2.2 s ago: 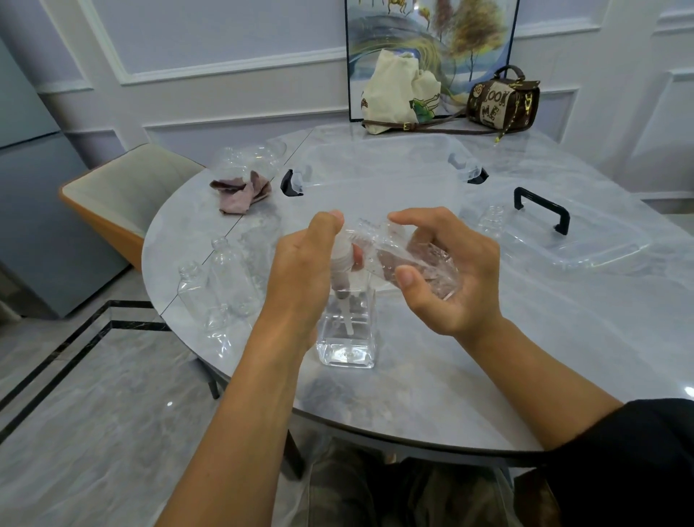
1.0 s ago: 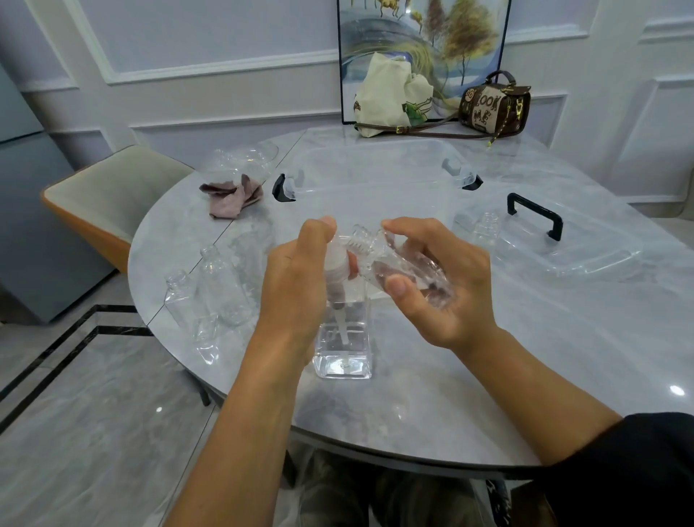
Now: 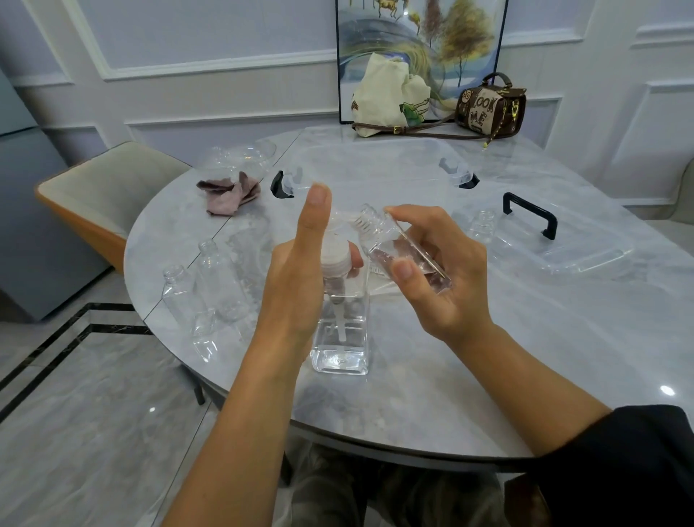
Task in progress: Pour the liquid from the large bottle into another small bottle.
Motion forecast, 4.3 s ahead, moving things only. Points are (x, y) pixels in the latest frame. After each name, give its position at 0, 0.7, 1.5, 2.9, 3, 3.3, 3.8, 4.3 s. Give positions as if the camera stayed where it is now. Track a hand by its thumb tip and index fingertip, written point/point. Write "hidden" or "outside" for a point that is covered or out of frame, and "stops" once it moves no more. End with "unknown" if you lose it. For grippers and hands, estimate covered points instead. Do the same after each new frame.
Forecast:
left hand: (320, 182)/(370, 257) (332, 211)/(363, 259) (331, 194)/(369, 261) (326, 196)/(364, 258) (328, 202)/(360, 261) (335, 213)/(364, 260) (334, 187)/(370, 251) (332, 186)/(373, 246)

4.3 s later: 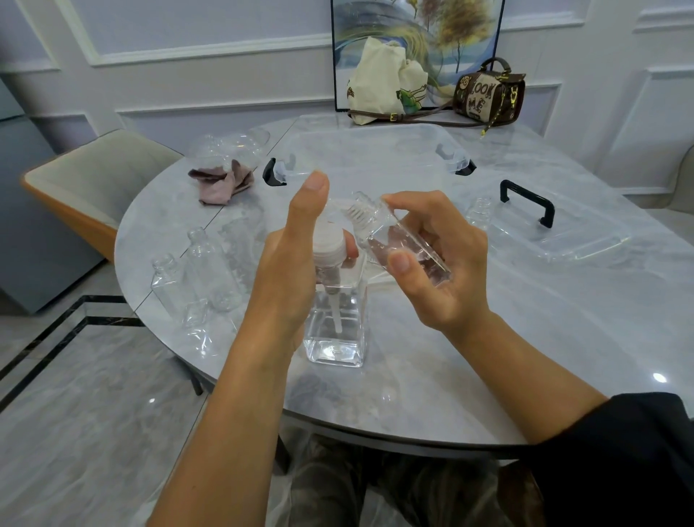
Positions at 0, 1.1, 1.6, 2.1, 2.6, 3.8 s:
small clear square bottle: (400, 240) (400, 241) (393, 254) (400, 240) stops
left hand: (322, 169)/(366, 233) (320, 162)/(372, 238) (322, 200)/(356, 251) (330, 171)/(363, 241) (325, 168)/(365, 243) (327, 173)/(365, 234)
right hand: (393, 230)/(388, 204) (377, 244)/(386, 206) (373, 256)/(383, 214) (376, 244)/(386, 206) stops

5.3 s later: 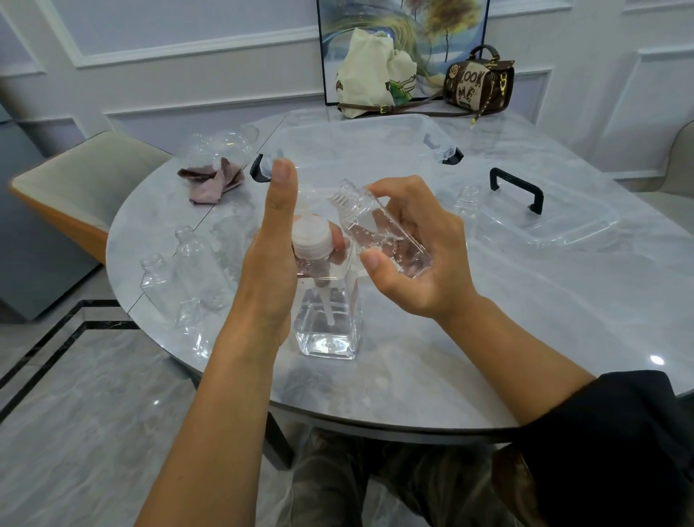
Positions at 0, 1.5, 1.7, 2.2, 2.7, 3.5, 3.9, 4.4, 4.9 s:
small clear square bottle: (383, 230) (384, 231) (384, 232) (385, 231) (383, 243) (386, 231) (388, 236) (389, 237) (401, 230)
left hand: (285, 160)/(350, 235) (286, 158)/(349, 235) (308, 159)/(352, 232) (295, 161)/(347, 232) (311, 192)/(347, 238) (299, 156)/(351, 230) (306, 177)/(350, 237) stops
right hand: (363, 232)/(373, 200) (364, 233)/(374, 197) (362, 232)/(372, 198) (364, 233)/(374, 199) (362, 243)/(372, 208) (368, 230)/(375, 200) (369, 236)/(373, 201) (369, 240)/(372, 204) (385, 231)/(382, 203)

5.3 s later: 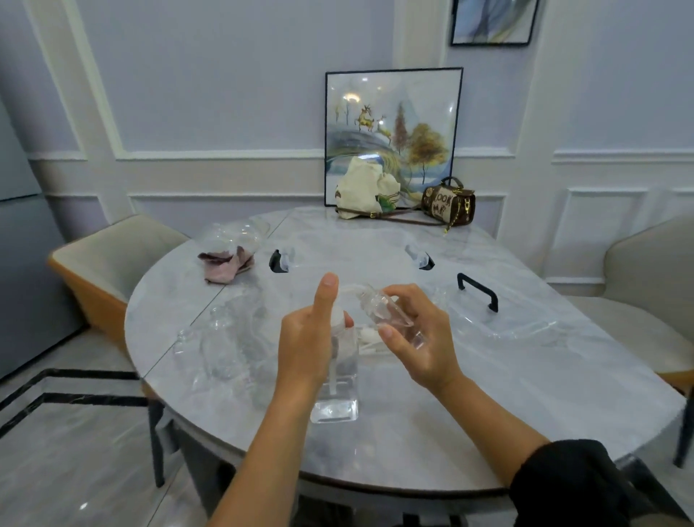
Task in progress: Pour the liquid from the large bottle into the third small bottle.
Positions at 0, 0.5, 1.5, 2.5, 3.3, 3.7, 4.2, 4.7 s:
large clear pump bottle: (337, 372) (339, 372) (326, 379) (30, 460) (267, 371) (303, 361) stops
small clear square bottle: (390, 315) (452, 343) (444, 334) stops
small clear round bottle: (222, 342) (222, 342) (222, 342) (226, 330) (351, 304) (349, 312) (361, 309) (353, 305)
left hand: (329, 271)/(355, 325) (327, 273)/(353, 325) (313, 274)/(343, 330) outside/(68, 390) (244, 264)/(283, 315) (292, 271)/(321, 325) stops
right hand: (381, 317)/(384, 298) (439, 346)/(451, 327) (451, 332)/(455, 312) (215, 348)/(228, 320) (341, 313)/(337, 290) (340, 324)/(344, 272) (352, 319)/(357, 275) (343, 317)/(353, 279)

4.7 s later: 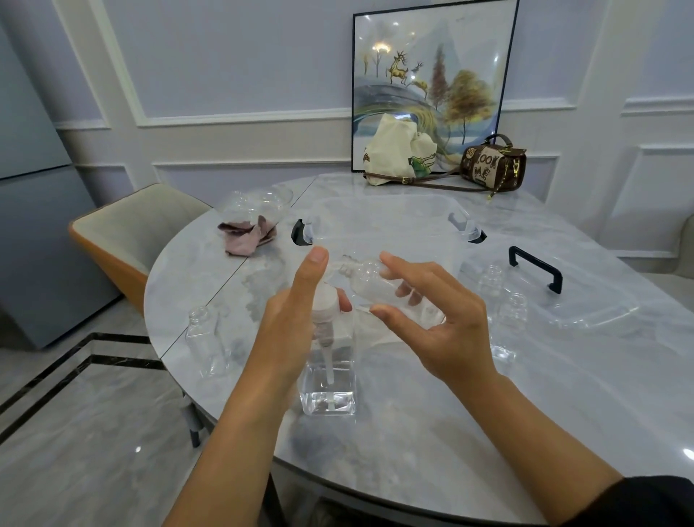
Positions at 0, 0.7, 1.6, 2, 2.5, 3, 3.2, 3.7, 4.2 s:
small clear round bottle: (390, 289) (389, 302) (393, 306) (393, 314) (391, 302) (390, 304) (392, 315) (398, 309) (399, 318)
left hand: (316, 249)/(351, 306) (328, 262)/(350, 311) (321, 254)/(350, 315) (324, 266)/(349, 308) (311, 242)/(353, 312) (322, 251)/(351, 312) (325, 266)/(347, 312) (323, 248)/(354, 310) (320, 245)/(355, 312)
right hand: (377, 303)/(390, 256) (385, 302)/(386, 269) (389, 307)/(382, 269) (391, 310)/(381, 279) (384, 304)/(385, 259) (383, 306)/(385, 263) (385, 313)/(381, 273) (391, 306)/(386, 265) (395, 311)/(386, 273)

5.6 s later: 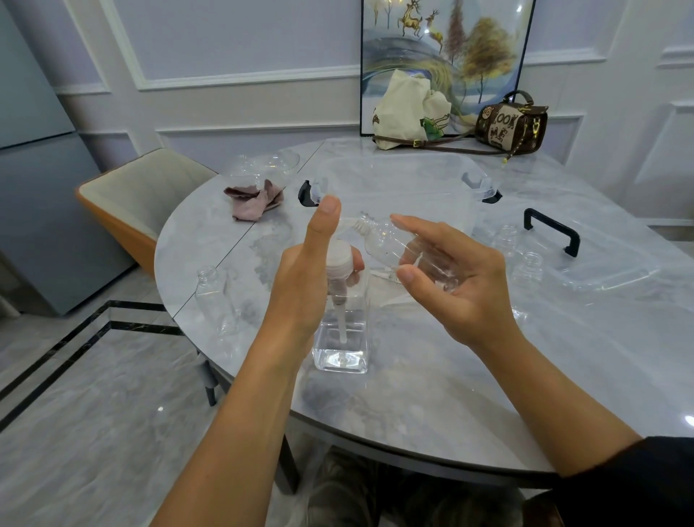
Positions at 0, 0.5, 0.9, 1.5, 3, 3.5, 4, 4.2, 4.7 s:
small clear round bottle: (409, 252) (411, 266) (409, 253) (408, 252) (411, 255) (414, 258) (418, 256) (420, 259) (417, 269)
left hand: (329, 199)/(365, 269) (344, 226)/(359, 264) (336, 202)/(362, 269) (328, 202)/(363, 271) (341, 204)/(364, 271) (345, 214)/(364, 273) (336, 192)/(371, 271) (334, 196)/(368, 270) (349, 228)/(368, 268)
right hand: (398, 261)/(399, 217) (401, 271)/(392, 235) (401, 261)/(397, 221) (401, 260)/(396, 218) (405, 262)/(399, 223) (408, 263)/(401, 228) (412, 259)/(406, 222) (414, 261)/(406, 226) (405, 270)/(401, 237)

